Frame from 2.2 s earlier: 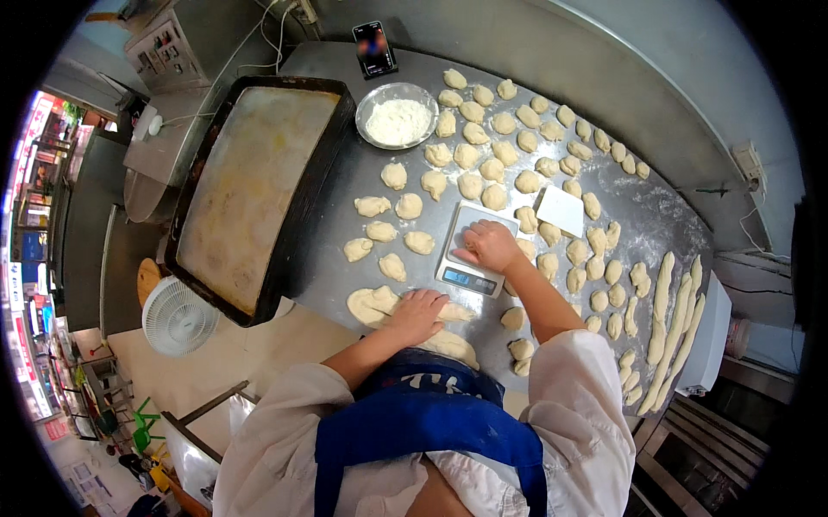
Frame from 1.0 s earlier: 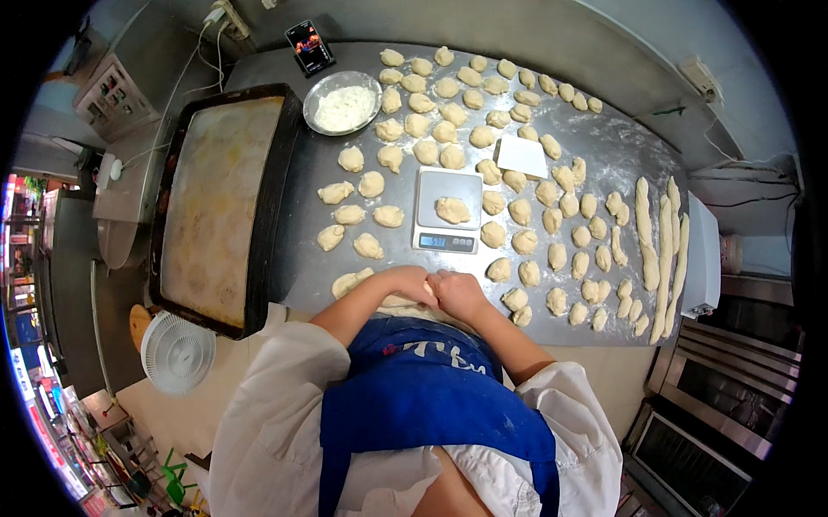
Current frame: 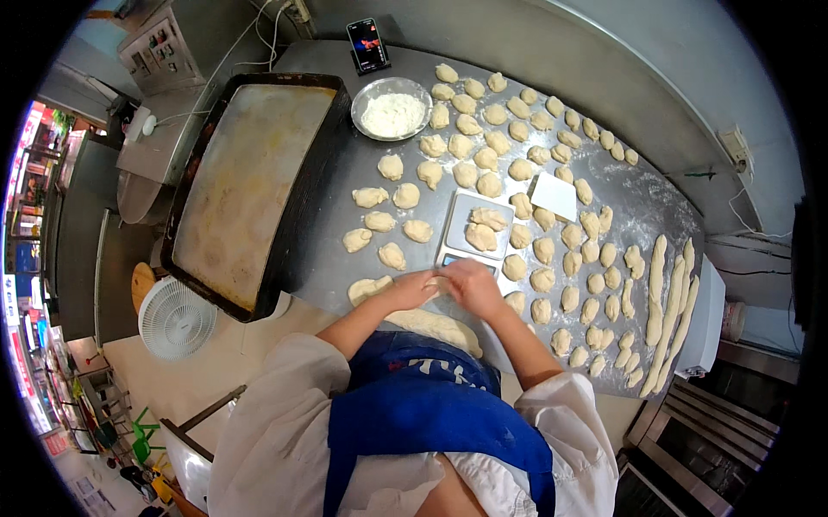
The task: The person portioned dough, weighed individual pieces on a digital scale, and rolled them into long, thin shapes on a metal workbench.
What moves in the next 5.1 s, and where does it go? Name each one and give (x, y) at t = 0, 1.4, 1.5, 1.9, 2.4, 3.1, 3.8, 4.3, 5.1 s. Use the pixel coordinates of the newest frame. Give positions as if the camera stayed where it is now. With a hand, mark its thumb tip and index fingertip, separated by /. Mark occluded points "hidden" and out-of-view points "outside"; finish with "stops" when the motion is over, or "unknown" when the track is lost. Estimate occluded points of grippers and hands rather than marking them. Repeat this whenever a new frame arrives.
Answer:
long dough strip: (404, 290) (405, 297) (405, 297) (406, 295) (409, 292) (415, 299) (423, 302) (428, 305) (437, 297)
oval dough piece: (481, 237) (481, 237) (481, 237) (474, 236) (560, 189) (583, 167) stops
oblong dough piece: (489, 218) (484, 215) (485, 214) (490, 220) (490, 220) (490, 220) (490, 220) (484, 217) (469, 226)
left hand: (435, 291)/(437, 278) (440, 313)/(441, 276) (432, 313)/(432, 278) (428, 309)/(427, 283) (418, 310)/(421, 282) (434, 299)/(433, 291) (394, 305)/(387, 300) (404, 293)/(402, 263) (494, 262)/(500, 208)
right hand: (449, 283)/(448, 273) (475, 229)/(479, 223) (478, 228)/(484, 219) (475, 245)/(485, 237) (572, 191)/(575, 186) (442, 301)/(436, 274) (455, 318)/(462, 307) (491, 223)/(488, 212) (453, 296)/(454, 286)

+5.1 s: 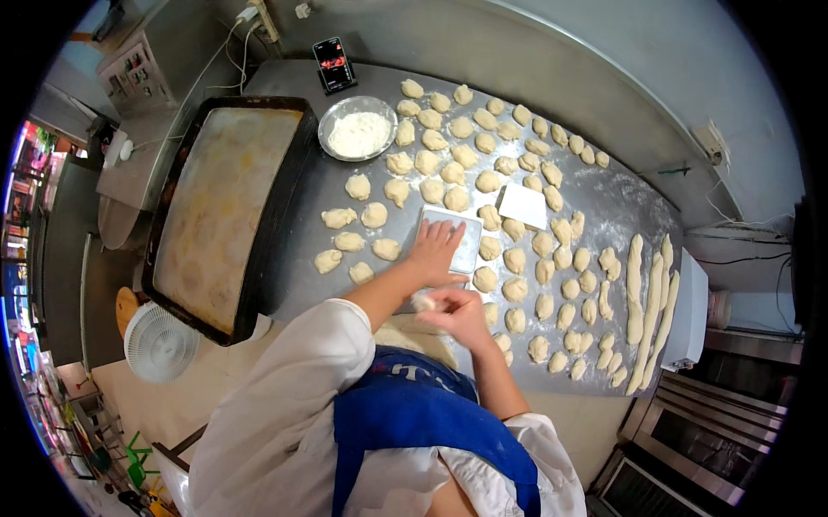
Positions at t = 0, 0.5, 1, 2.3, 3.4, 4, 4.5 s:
long dough strip: (408, 314) (410, 320) (403, 324) (403, 320) (400, 322) (395, 329) (395, 329)
oblong dough piece: (437, 242) (445, 245) (445, 245) (445, 245) (426, 217) (368, 137) (422, 135)
left hand: (465, 275)/(469, 222) (429, 329)/(423, 311) (430, 339)/(425, 319) (446, 323)/(445, 289) (373, 328)/(373, 307) (338, 325)/(332, 309) (336, 319)/(327, 307)
right hand: (423, 313)/(424, 303) (476, 303)/(467, 306) (450, 307)/(453, 304) (487, 303)/(485, 301) (425, 218)/(431, 210) (372, 146)/(376, 137) (423, 146)/(434, 141)

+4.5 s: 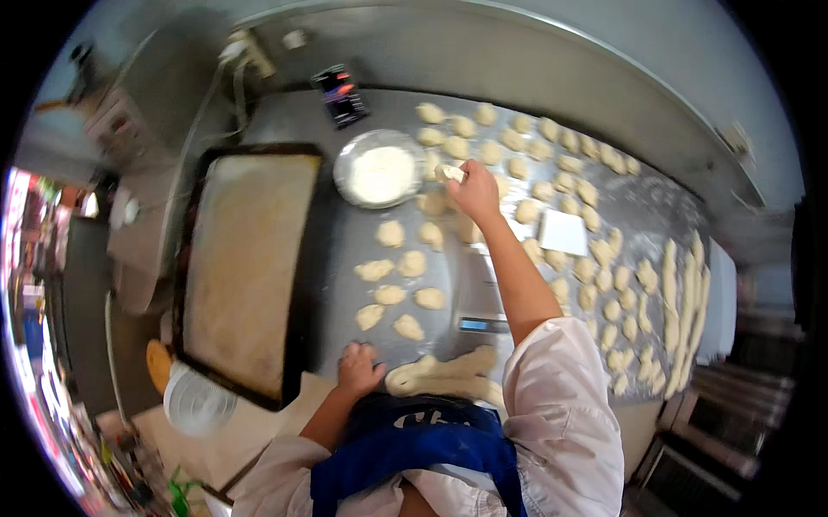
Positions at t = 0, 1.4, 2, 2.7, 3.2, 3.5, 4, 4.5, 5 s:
long dough strip: (442, 368) (446, 357) (450, 363) (455, 362) (456, 361) (449, 362) (452, 362) (445, 361) (423, 366)
oblong dough piece: (450, 173) (594, 176) stops
left hand: (381, 368)/(371, 357) (411, 373)/(404, 357) (445, 367)/(443, 352) (464, 356)/(462, 350) (433, 361)/(434, 347) (427, 360)/(431, 342) (470, 367)/(471, 363) (477, 367)/(472, 361) (465, 361)/(464, 335)
right hand: (451, 180)/(462, 172) (603, 289)/(596, 298) (597, 321)/(591, 325) (467, 365)/(467, 338) (483, 367)/(486, 353) (472, 368)/(475, 354) (464, 367)/(467, 343) (481, 357)/(488, 353) (449, 379)/(448, 347)

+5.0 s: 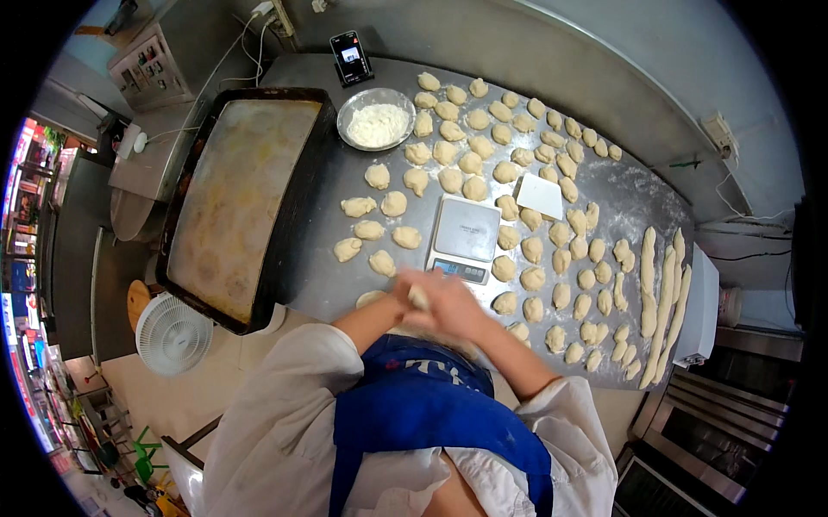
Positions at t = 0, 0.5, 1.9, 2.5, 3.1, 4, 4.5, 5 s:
long dough strip: (395, 308) (407, 296) (422, 298) (422, 298) (421, 306) stops
small dough piece: (418, 297) (467, 233) (471, 235) (468, 234) stops
left hand: (437, 311)/(439, 286) (421, 301)/(420, 292) (465, 246)/(477, 227) (470, 252)/(472, 232) (452, 309)/(447, 293) (423, 315)/(428, 295) (465, 243)/(472, 233) (467, 264)/(469, 242)
right hand: (418, 309)/(420, 275) (427, 310)/(423, 283) (471, 242)/(476, 232) (475, 266)/(476, 262) (466, 297)/(472, 296) (487, 234)/(489, 228) (471, 239)/(475, 239) (485, 259)/(483, 257)

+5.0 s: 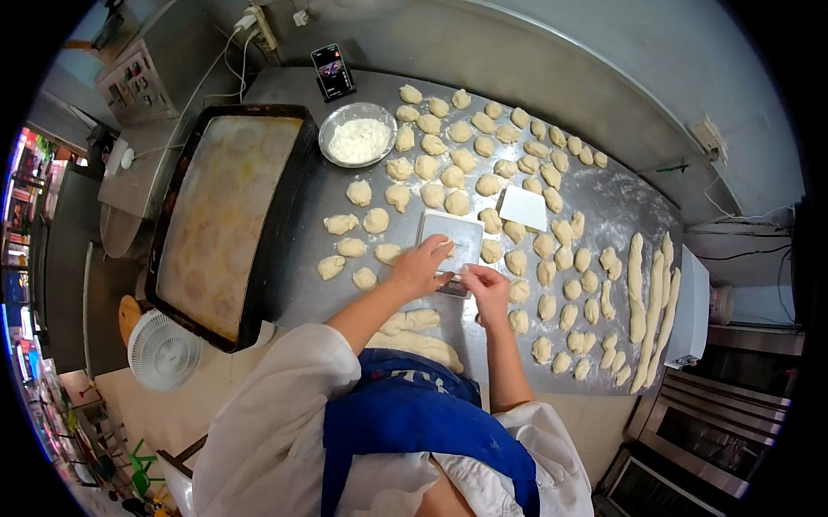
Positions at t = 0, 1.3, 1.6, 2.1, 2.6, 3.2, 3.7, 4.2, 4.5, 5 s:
small dough piece: (442, 249) (537, 243) (598, 238) (591, 232) (489, 183) (365, 149) (594, 223) (597, 237) stops
left hand: (449, 278)/(450, 256) (399, 328)/(405, 299) (398, 326)/(403, 298) (396, 330)/(400, 302) (409, 330)/(412, 302) (412, 337)/(416, 303) (400, 331)/(404, 302) (405, 317)/(396, 308) (420, 319)/(417, 319) (422, 348)/(419, 340)
right hand: (465, 273)/(464, 271) (527, 239)/(526, 239) (592, 241)/(596, 241) (584, 235)/(594, 230) (495, 177)/(495, 177) (371, 148)/(370, 145) (584, 210)/(578, 214) (577, 276)/(586, 271) (422, 331)/(424, 303) (422, 331)/(426, 321)

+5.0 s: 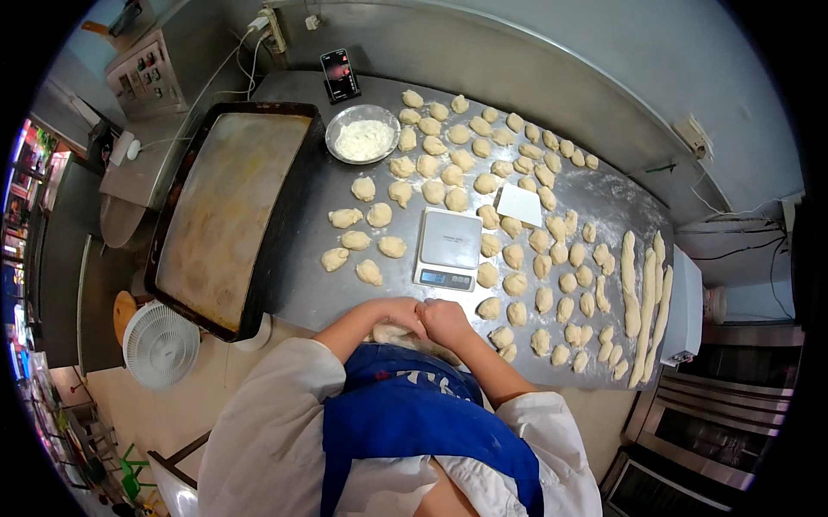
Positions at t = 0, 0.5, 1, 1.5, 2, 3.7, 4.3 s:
long dough strip: (399, 321) (391, 313) (392, 310) (406, 314) (398, 319) (395, 308) (407, 304)
tapered dough piece: hidden (420, 315) (459, 240) stops
left hand: (424, 339)/(420, 333) (417, 316)/(404, 308) (395, 323)/(388, 303) (414, 321)/(409, 311) (422, 336)/(417, 330) (450, 317)/(447, 312) (390, 314)/(385, 299)
right hand: (423, 323)/(427, 314) (415, 331)/(414, 314) (409, 298)/(404, 270) (419, 324)/(422, 313) (424, 324)/(426, 317) (446, 302)/(461, 273) (424, 321)/(422, 306)

